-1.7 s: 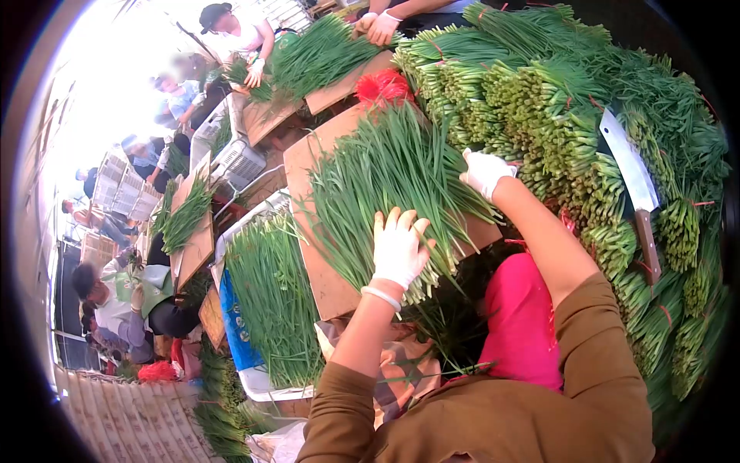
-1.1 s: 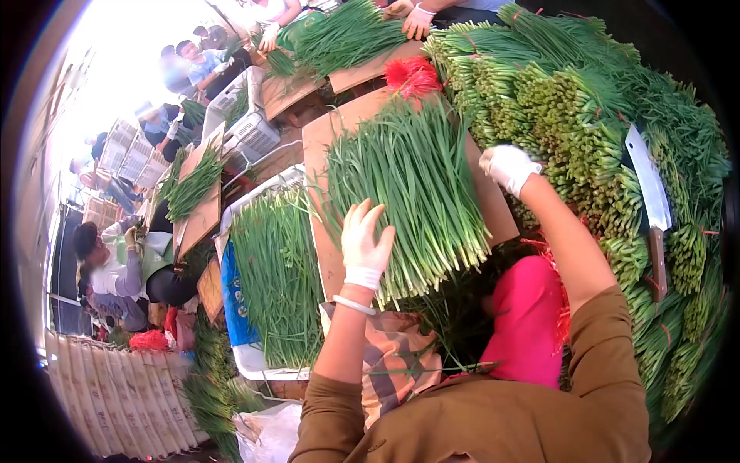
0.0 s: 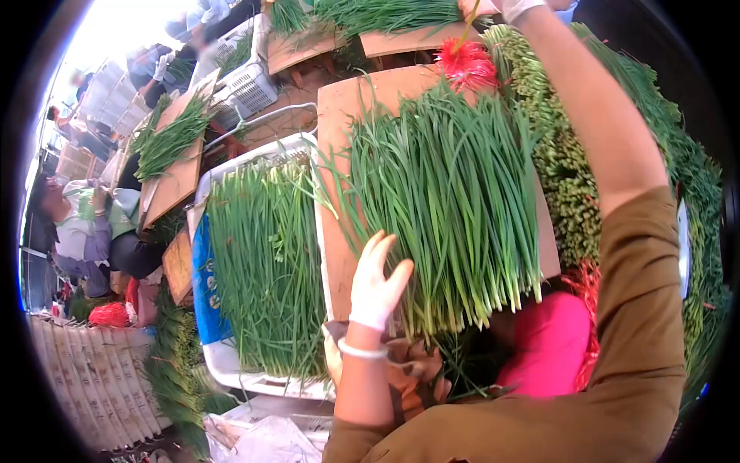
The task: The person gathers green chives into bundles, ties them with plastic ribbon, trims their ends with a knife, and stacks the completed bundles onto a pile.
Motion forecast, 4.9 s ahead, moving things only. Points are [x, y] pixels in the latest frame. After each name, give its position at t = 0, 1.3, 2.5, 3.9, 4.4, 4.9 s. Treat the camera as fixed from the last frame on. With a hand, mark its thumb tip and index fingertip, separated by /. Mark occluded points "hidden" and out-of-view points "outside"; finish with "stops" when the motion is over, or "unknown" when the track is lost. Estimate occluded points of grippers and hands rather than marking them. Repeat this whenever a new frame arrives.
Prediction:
large bunch of green chives: [439, 208] [483, 245] [461, 250] [425, 222] [431, 227] [438, 225]
small bunch of green chives: hidden hidden [596, 249] [567, 162] [575, 213] [553, 194]
left hand: [406, 267]/[389, 238] [487, 296]/[481, 261] [483, 292]/[514, 280] [458, 242]/[450, 225] [439, 230]/[454, 229] [459, 239]/[443, 217]
right hand: outside [514, 267]/[525, 251] [541, 257]/[536, 260] [552, 224]/[549, 194] [533, 259]/[537, 259] [535, 233]/[529, 234]

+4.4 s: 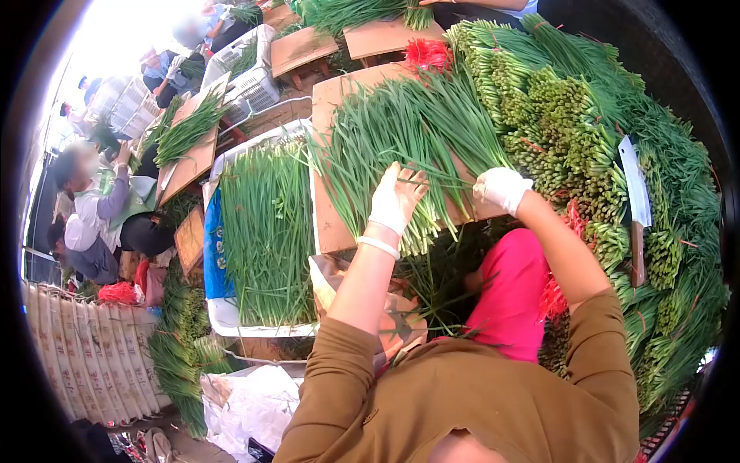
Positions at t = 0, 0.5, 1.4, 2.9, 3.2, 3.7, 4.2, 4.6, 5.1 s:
large bunch of green chives: [382, 156] [387, 155] [390, 167] [364, 100] [364, 114] [383, 167] stops
left hand: [391, 163]/[404, 165] [404, 166]/[398, 160] [334, 181]/[320, 170] [371, 159]/[359, 114] [373, 174]/[366, 143] [364, 162]/[347, 156] [348, 169]/[332, 172] [367, 183]/[347, 186] [377, 201]/[357, 186]
right hand: [474, 188]/[481, 192] [475, 170]/[472, 173] [451, 175]/[466, 187] [390, 148]/[383, 107] [383, 174]/[380, 133] [397, 145]/[414, 133] [419, 156]/[414, 136] [397, 281]/[388, 271] [419, 225]/[424, 210]

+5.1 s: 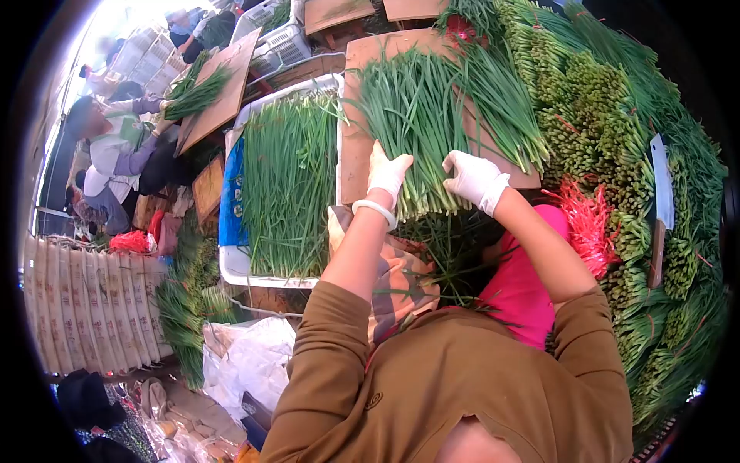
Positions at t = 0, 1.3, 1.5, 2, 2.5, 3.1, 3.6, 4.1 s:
left hand: [405, 156]/[385, 139] [397, 152]/[383, 139] [399, 154]/[383, 139] [401, 153]/[391, 140] [396, 152]/[394, 140] [393, 154]/[386, 141] [406, 149]/[373, 140] [436, 157]/[386, 134]
right hand: [447, 183]/[452, 168] [438, 160]/[446, 164] [459, 160]/[461, 173] [434, 181]/[428, 176] [433, 172]/[426, 170] [401, 179]/[410, 177] [476, 187]/[484, 187] [448, 162]/[453, 164]

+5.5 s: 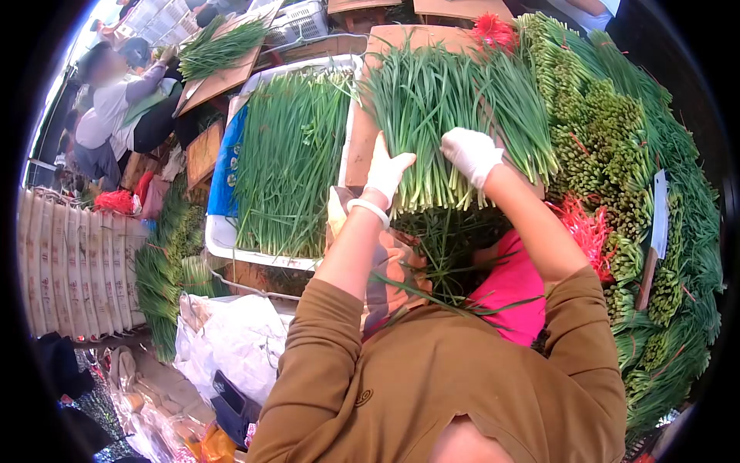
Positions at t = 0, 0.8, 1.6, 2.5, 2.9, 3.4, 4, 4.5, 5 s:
red plastic ribbon: hidden hidden hidden hidden hidden hidden [574, 295] [544, 293] [443, 191]
left hand: [412, 156]/[383, 132] [438, 155]/[413, 127] [431, 177]/[406, 140] [423, 290]/[426, 274] [455, 319]/[460, 306] [531, 277]/[536, 262] [552, 294]/[544, 280] [529, 299]/[531, 292] [371, 188]/[369, 187]
right hand: [449, 148]/[451, 149] [453, 209]/[445, 213] [428, 261]/[420, 246] [461, 263]/[458, 264] [487, 268]/[492, 256] [609, 315]/[610, 302] [600, 327]/[600, 315] [544, 313]/[549, 282] [508, 202]/[510, 202]

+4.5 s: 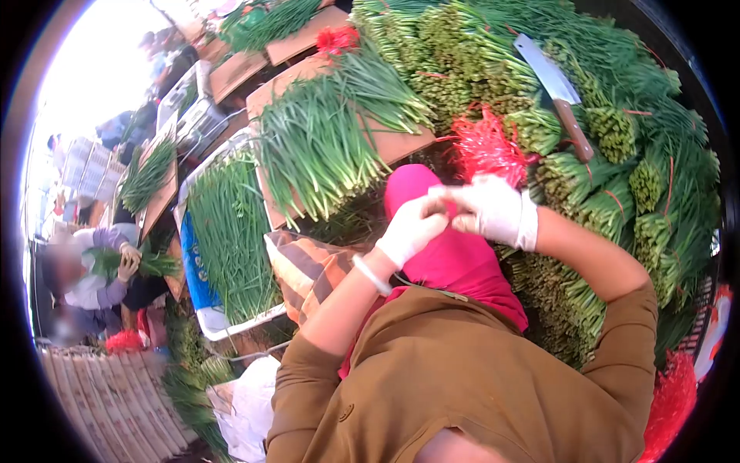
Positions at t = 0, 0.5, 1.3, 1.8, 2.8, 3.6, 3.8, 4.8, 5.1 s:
large bunch of green chives: [317, 145] [317, 145] [317, 145] [317, 145] [317, 145] [317, 145] [309, 141] [288, 145] [290, 142]
red plastic ribbon: [449, 206] [320, 184] [343, 169] [334, 153] [311, 207] [360, 130] [341, 139] [282, 179] [283, 180]
left hand: [442, 221]/[445, 215] [274, 215]/[274, 215] [318, 182]/[319, 181] [289, 203]/[287, 202] [308, 204]/[310, 208] [289, 188]/[292, 189] [291, 174]/[295, 174] [279, 180]/[283, 181] [279, 182]/[279, 181]
right hand: [456, 222]/[440, 193] [370, 158]/[377, 158] [370, 140]/[376, 147] [388, 103]/[386, 115] [376, 136]/[380, 139] [361, 131]/[365, 129] [342, 137]/[347, 136] [284, 180]/[286, 178] [285, 180]/[286, 177]

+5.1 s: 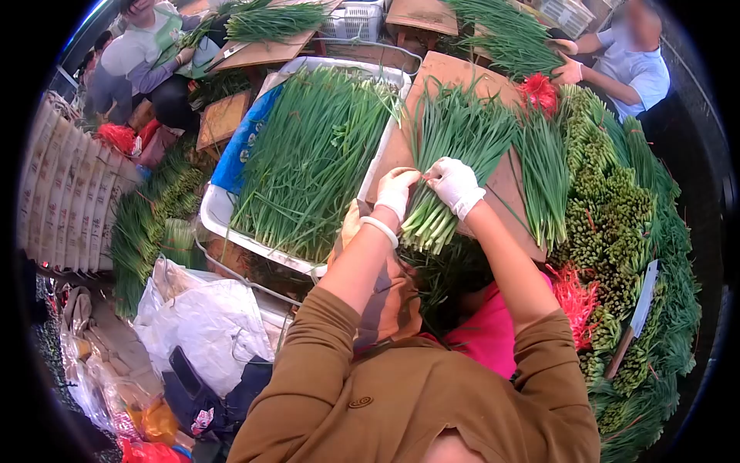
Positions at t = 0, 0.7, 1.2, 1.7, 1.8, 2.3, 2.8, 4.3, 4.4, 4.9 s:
large bunch of green chives: [457, 148] [451, 150] [452, 149] [449, 148] [450, 148] [451, 148] [458, 150] [468, 150] [470, 152] [473, 156]
left hand: [417, 172]/[416, 170] [405, 179]/[410, 173] [412, 180]/[410, 173] [416, 182]/[415, 175] [415, 181]/[414, 174] [416, 184]/[415, 176] [416, 183]/[411, 180] [431, 196]/[426, 193] [430, 190]/[425, 190] [422, 179]/[416, 160]
right hand: [428, 181]/[431, 178] [420, 179]/[424, 177] [421, 176]/[425, 176] [419, 177]/[426, 178] [419, 177]/[424, 178] [422, 178]/[423, 179] [424, 185]/[425, 183] [417, 198]/[421, 161] [421, 202]/[424, 162] [421, 182]/[421, 185]

